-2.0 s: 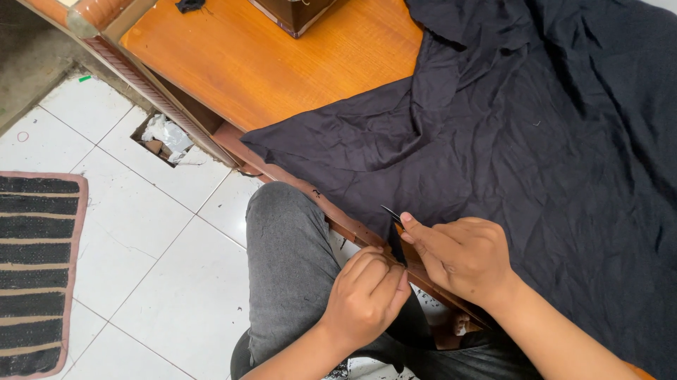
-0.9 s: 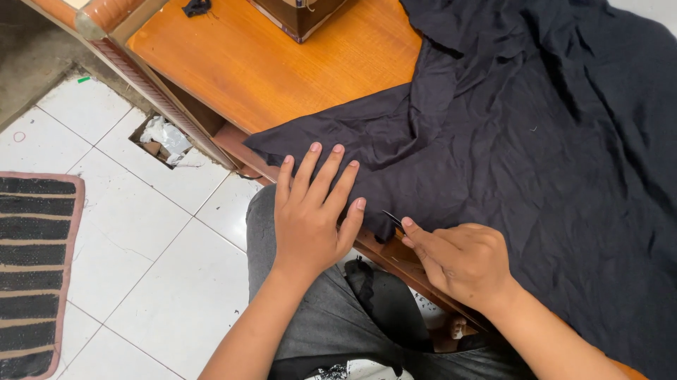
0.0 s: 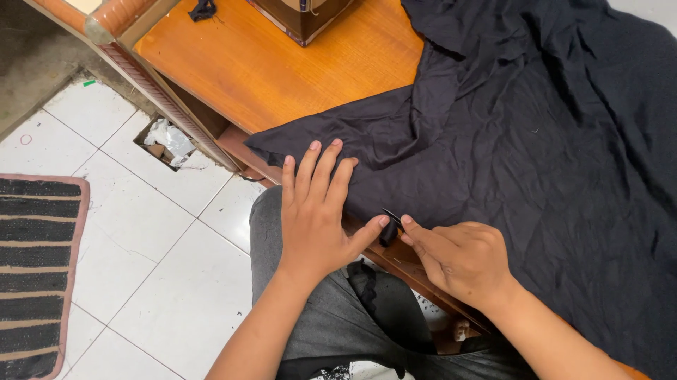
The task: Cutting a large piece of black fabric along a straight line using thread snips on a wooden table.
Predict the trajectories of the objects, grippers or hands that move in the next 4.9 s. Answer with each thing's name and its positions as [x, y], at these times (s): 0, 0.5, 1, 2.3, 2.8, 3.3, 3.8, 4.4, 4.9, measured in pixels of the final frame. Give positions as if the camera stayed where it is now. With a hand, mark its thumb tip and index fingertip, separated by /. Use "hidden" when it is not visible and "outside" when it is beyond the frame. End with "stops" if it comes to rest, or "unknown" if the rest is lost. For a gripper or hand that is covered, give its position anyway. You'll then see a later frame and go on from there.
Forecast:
thread snips: [398, 221] [396, 221] [393, 217] [375, 201] [368, 199] [361, 192] [356, 191] [355, 191] [547, 225]
left hand: [387, 214]/[356, 162] [390, 221]/[354, 162] [389, 222]/[356, 163] [388, 221]/[353, 162] [385, 222]/[349, 161] [385, 221]/[344, 158] [379, 218]/[342, 158] [378, 230]/[336, 151] [388, 236]/[398, 228]
right hand: [409, 232]/[404, 222] [408, 231]/[402, 220] [403, 229]/[398, 217] [393, 212]/[380, 203] [390, 207]/[373, 201] [376, 204]/[367, 197] [369, 201]/[364, 198] [371, 201]/[363, 203] [560, 225]/[558, 212]

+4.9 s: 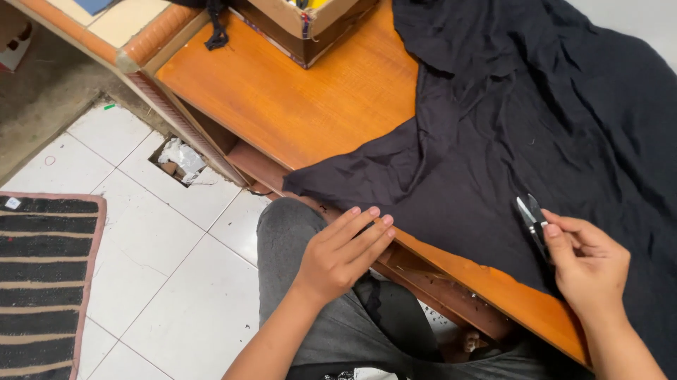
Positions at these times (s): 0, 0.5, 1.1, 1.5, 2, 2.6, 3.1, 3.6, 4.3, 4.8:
thread snips: [537, 226] [594, 247] [588, 248] [587, 254] [544, 164] [562, 150] [568, 149] [456, 215] [418, 207] [412, 203]
large black fabric: [534, 158] [570, 167] [568, 161] [572, 164] [596, 170] [571, 154] [579, 147] [545, 156] [524, 143] [521, 139]
left hand: [383, 236]/[392, 229] [461, 261]/[456, 243] [368, 152]/[364, 147] [406, 289]/[381, 274] [347, 219]/[305, 207] [469, 106]/[474, 66] [495, 114]/[499, 101] [433, 243]/[427, 234] [412, 235]/[410, 234] [407, 233]/[401, 233]
right hand: [549, 226]/[547, 213] [605, 245]/[604, 233] [598, 245]/[595, 232] [598, 260]/[603, 245] [559, 156]/[547, 148] [575, 145]/[573, 134] [577, 154]/[579, 141] [473, 228]/[464, 217] [431, 220]/[424, 206] [426, 215]/[417, 201]

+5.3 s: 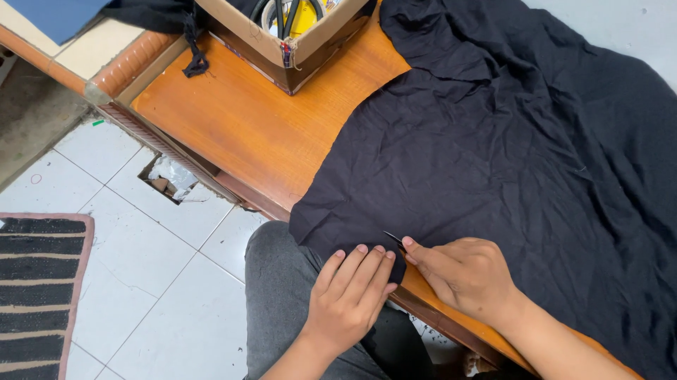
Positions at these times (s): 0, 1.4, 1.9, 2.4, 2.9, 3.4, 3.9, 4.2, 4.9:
thread snips: [401, 244] [396, 245] [396, 246] [400, 251] [398, 251] [392, 247] [388, 242] stops
large black fabric: [515, 169] [504, 169] stops
right hand: [414, 256]/[405, 243] [410, 258]/[402, 248] [409, 258]/[403, 249] [414, 263]/[408, 257] [413, 261]/[406, 256] [404, 257]/[400, 254] [404, 254]/[396, 246] stops

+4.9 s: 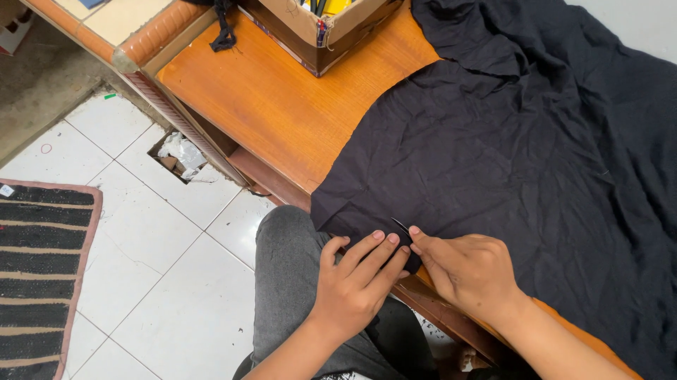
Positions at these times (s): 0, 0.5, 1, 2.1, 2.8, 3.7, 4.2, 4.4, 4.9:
thread snips: [407, 230] [405, 231] [401, 227] [403, 230] [396, 232] [395, 233] [393, 235] [391, 230] [388, 227]
left hand: [405, 262]/[405, 252] [405, 262]/[405, 253] [404, 260]/[404, 253] [405, 296]/[395, 274] [400, 245]/[364, 181] [385, 258]/[406, 182] stops
right hand: [421, 245]/[413, 234] [418, 244]/[411, 235] [417, 239]/[408, 230] [415, 240]/[409, 233] [412, 243]/[405, 235] [410, 244]/[403, 239] [407, 247]/[402, 243] [404, 242]/[400, 238] [400, 239]/[396, 235]

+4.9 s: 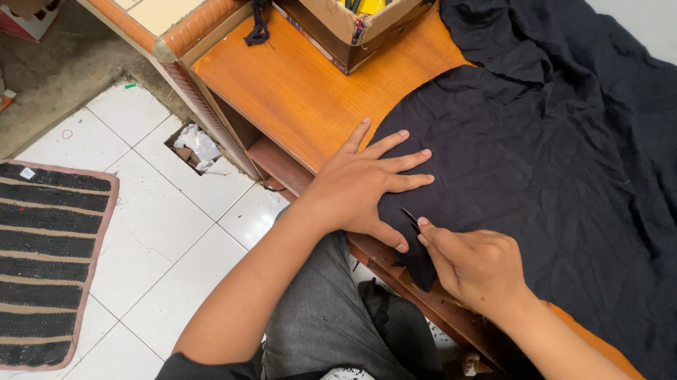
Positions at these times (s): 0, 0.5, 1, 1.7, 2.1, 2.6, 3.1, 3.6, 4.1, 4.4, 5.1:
thread snips: [416, 223] [410, 219] [405, 212] [404, 214] [402, 211] [398, 207] [395, 204] [393, 199] [387, 197] [384, 195] [376, 191]
large black fabric: [550, 179] [547, 179] [546, 179] [545, 179] [547, 181] [547, 180] [547, 181] [549, 182] [546, 181] [545, 185] [550, 194]
left hand: [407, 253]/[432, 179] [405, 255]/[431, 178] [405, 256]/[432, 178] [402, 256]/[430, 178] [402, 256]/[430, 178] [401, 257]/[431, 178] [402, 256]/[431, 177] [403, 257]/[433, 179] [402, 258]/[431, 181] [402, 255]/[430, 182] [322, 209]/[283, 198]
right hand: [428, 235]/[423, 231] [425, 231]/[419, 226] [420, 225]/[412, 220] [419, 226]/[414, 224] [418, 224]/[411, 216] [413, 222]/[405, 215] [408, 218]/[407, 218] [406, 210]/[399, 206] [399, 201]/[392, 201] [398, 196]/[399, 216] [386, 202]/[386, 212]

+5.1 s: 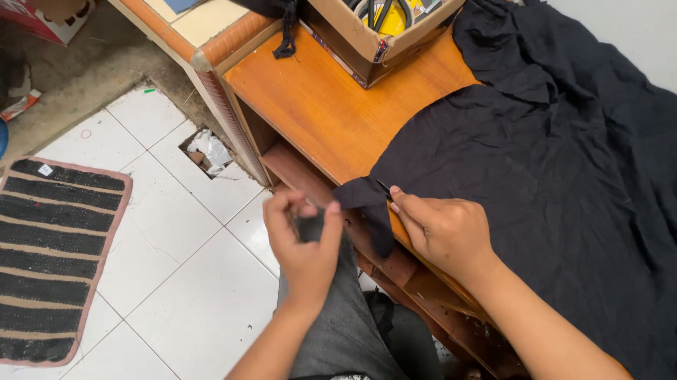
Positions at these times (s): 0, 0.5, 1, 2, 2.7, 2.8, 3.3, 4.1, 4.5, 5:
thread snips: [388, 192] [387, 192] [386, 195] [389, 204] [386, 207] [386, 207] [382, 206] [383, 211] [380, 212] [377, 207]
large black fabric: [550, 197] [548, 198] [538, 194] [538, 200] stops
left hand: [338, 206]/[303, 194] [358, 207]/[363, 221] [357, 211]/[358, 229] [359, 214]/[361, 229] [362, 205]/[354, 218] stops
right hand: [398, 202]/[397, 211] [396, 204]/[393, 208] [396, 207]/[395, 214] [404, 214]/[400, 221] [402, 220]/[398, 224] [402, 221]/[399, 225] [395, 219]/[392, 225] [397, 222]/[395, 226] [394, 224]/[393, 229] [390, 218]/[389, 225]

